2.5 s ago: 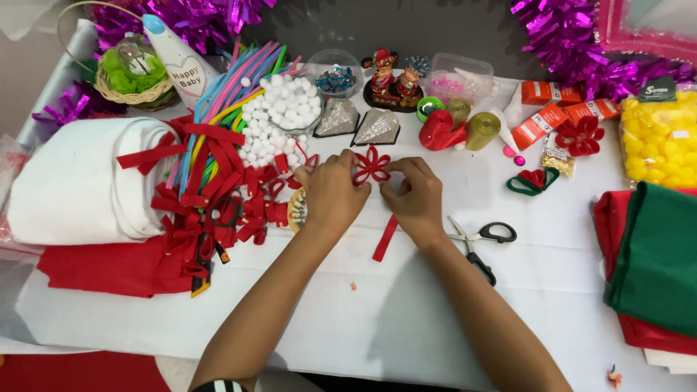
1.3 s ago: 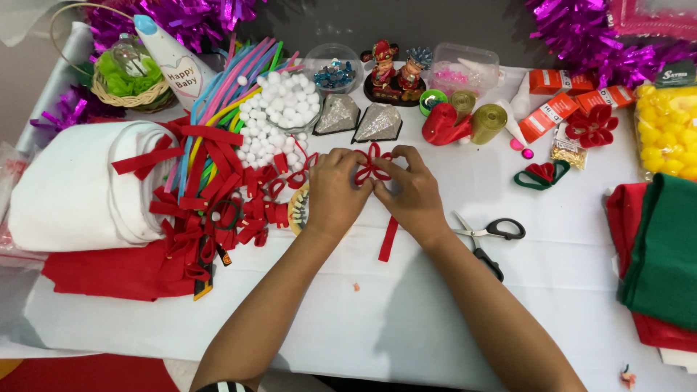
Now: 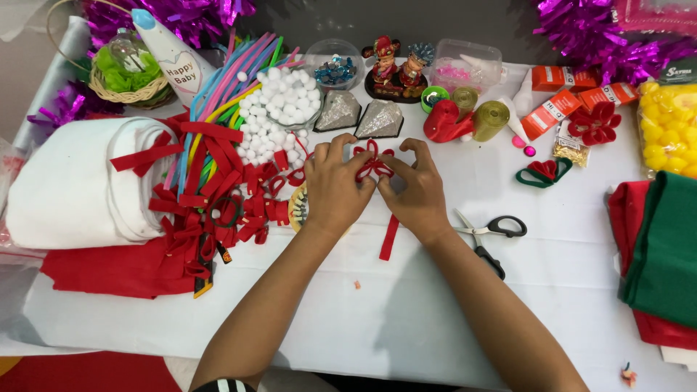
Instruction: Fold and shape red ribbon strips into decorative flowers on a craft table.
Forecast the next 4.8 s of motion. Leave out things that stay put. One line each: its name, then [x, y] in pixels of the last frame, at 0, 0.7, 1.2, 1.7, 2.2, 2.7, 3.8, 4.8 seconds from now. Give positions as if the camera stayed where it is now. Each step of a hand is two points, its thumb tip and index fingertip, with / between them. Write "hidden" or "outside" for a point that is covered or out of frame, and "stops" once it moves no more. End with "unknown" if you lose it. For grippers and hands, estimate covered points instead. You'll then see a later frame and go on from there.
left hand: [365, 181]/[369, 158] [364, 181]/[368, 154] [364, 181]/[354, 168] [363, 179]/[358, 171] [371, 179]/[367, 150] [373, 180]/[371, 159] [370, 181]/[364, 154] [362, 179]/[356, 171]
right hand: [387, 176]/[382, 157] [384, 178]/[380, 156] [392, 178]/[386, 153] [388, 176]/[387, 159] [392, 180]/[387, 153] [391, 182]/[385, 153] [503, 125]/[569, 109] [384, 180]/[392, 179]

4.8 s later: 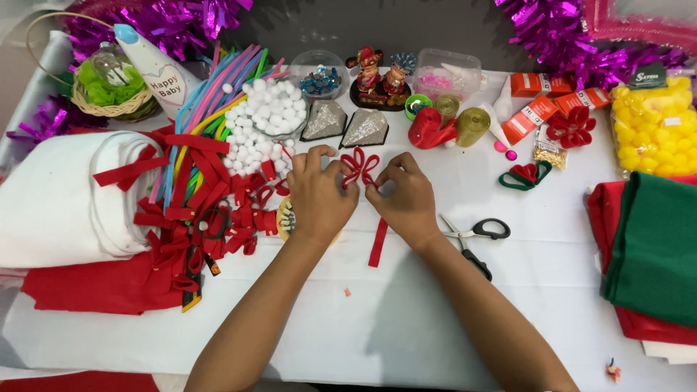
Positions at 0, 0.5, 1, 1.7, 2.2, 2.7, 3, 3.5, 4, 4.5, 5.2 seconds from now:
left hand: [350, 187]/[344, 180] [349, 183]/[348, 177] [351, 185]/[351, 164] [352, 187]/[355, 167] [345, 191]/[336, 181] [344, 186]/[341, 183] [344, 186]/[341, 183] [345, 187]/[342, 181] [351, 187]/[341, 174] [268, 164]/[263, 152] [280, 162]/[272, 158]
right hand: [371, 188]/[380, 187] [367, 187]/[376, 186] [384, 175]/[375, 153] [373, 174]/[370, 168] [373, 183]/[372, 179] [370, 186]/[371, 180] [366, 189]/[359, 170] [366, 190]/[360, 164] [375, 187]/[366, 161] [384, 182]/[372, 162] [379, 183]/[373, 164]

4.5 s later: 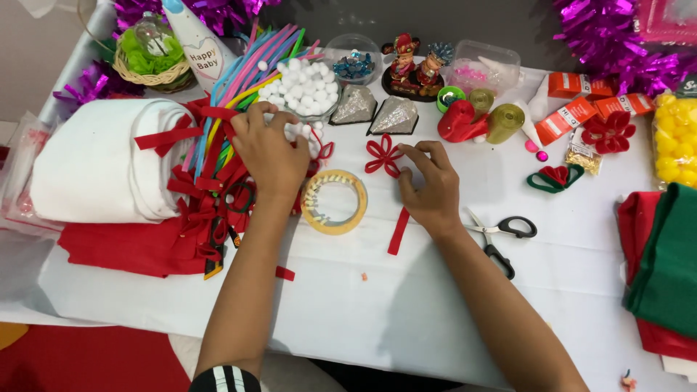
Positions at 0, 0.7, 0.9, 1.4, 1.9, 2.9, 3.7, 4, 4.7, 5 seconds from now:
small white pom-pom: hidden hidden hidden [285, 124] [380, 157] [386, 155] stops
left hand: [297, 142]/[294, 130] [308, 141]/[302, 137] [312, 137]/[304, 136] [293, 127]/[286, 124] [379, 159]/[375, 155] [373, 154]/[378, 148] [360, 138]/[375, 153] [349, 135]/[366, 143] [329, 143]/[346, 147] [328, 143]/[344, 148]
right hand: [411, 169]/[401, 148] [406, 170]/[401, 150] [406, 169]/[400, 150] [405, 169]/[401, 150] [409, 168]/[402, 151] [412, 168]/[401, 152] [412, 170]/[392, 156] [421, 168]/[395, 156] [397, 178]/[403, 167] [394, 176]/[399, 167]

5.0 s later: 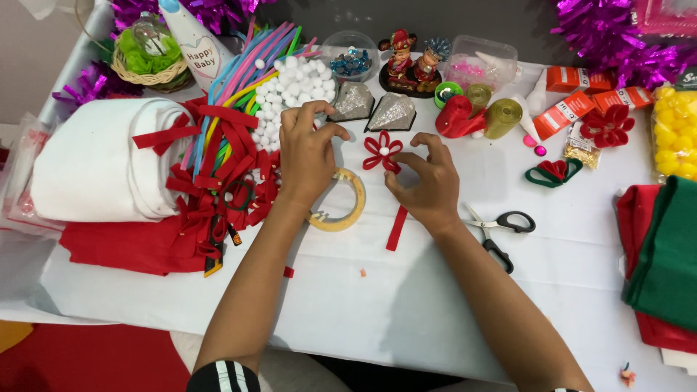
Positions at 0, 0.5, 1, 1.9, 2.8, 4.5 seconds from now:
left hand: [325, 139]/[342, 143] [361, 166]/[385, 159] [366, 176]/[382, 167] [352, 168]/[361, 163] [349, 166]/[360, 159] [340, 163]/[353, 158]
right hand: [392, 172]/[397, 162] [390, 173]/[395, 167] [390, 173]/[397, 167] [396, 175]/[405, 174] [390, 175]/[389, 150] [464, 378]/[448, 383]

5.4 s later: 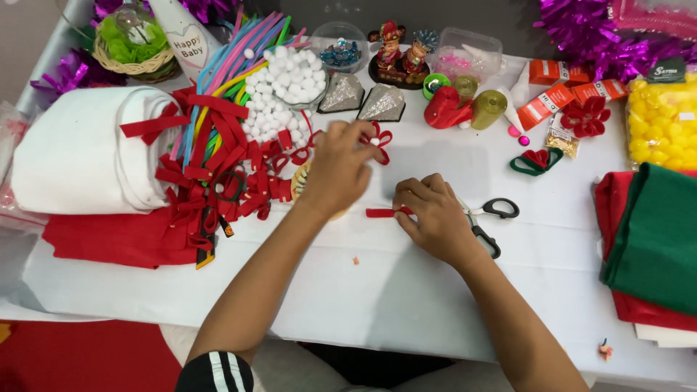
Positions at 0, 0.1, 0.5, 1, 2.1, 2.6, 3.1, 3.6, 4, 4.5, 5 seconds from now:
red ribbon strip: [388, 212] [392, 213] [417, 197] [417, 183] [420, 183] [416, 186] [415, 186] [416, 187] [417, 188] [412, 189] [410, 188]
left hand: [364, 169]/[374, 165] [381, 185]/[390, 176] [400, 197]/[405, 190] [407, 196]/[403, 192] [415, 196]/[413, 163] [413, 190]/[410, 170] [411, 187]/[407, 173] [412, 188]/[412, 175] stops
right hand: [397, 211]/[398, 209] [400, 211]/[402, 210] [418, 198]/[416, 193] [431, 187]/[431, 179] [426, 191]/[438, 176] [417, 195]/[434, 177] [420, 195]/[433, 182] [425, 189]/[427, 186] [420, 194]/[429, 184] [416, 195]/[428, 181] [414, 196]/[420, 186]

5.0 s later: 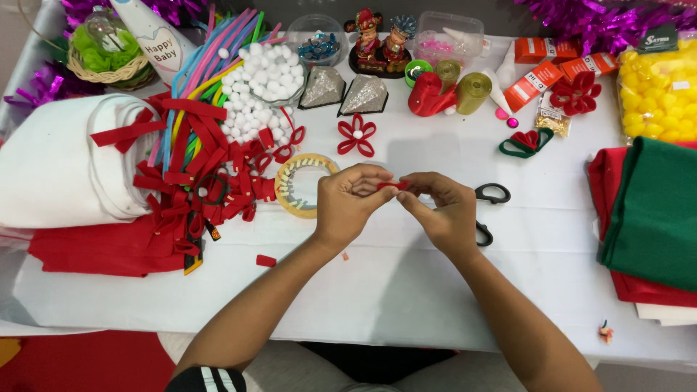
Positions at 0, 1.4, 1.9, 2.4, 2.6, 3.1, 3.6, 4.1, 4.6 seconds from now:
red ribbon strip: [392, 185] [396, 186] [372, 167] [282, 119] [287, 120] [298, 120] [313, 129] [328, 139] [374, 175]
left hand: [396, 189]/[391, 174] [397, 186]/[395, 173] [373, 168]/[371, 147] [280, 123]/[276, 121] [285, 126]/[285, 122] [295, 126]/[293, 117] [313, 131]/[304, 123] [329, 140]/[322, 132] [379, 175]/[375, 163]
right hand: [396, 193]/[402, 182] [405, 189]/[404, 191] [409, 185]/[404, 181] [359, 187]/[354, 177] [324, 178]/[323, 163] [322, 160]/[321, 164] [318, 163]/[321, 159] [328, 155]/[334, 159] [406, 170]/[403, 170]

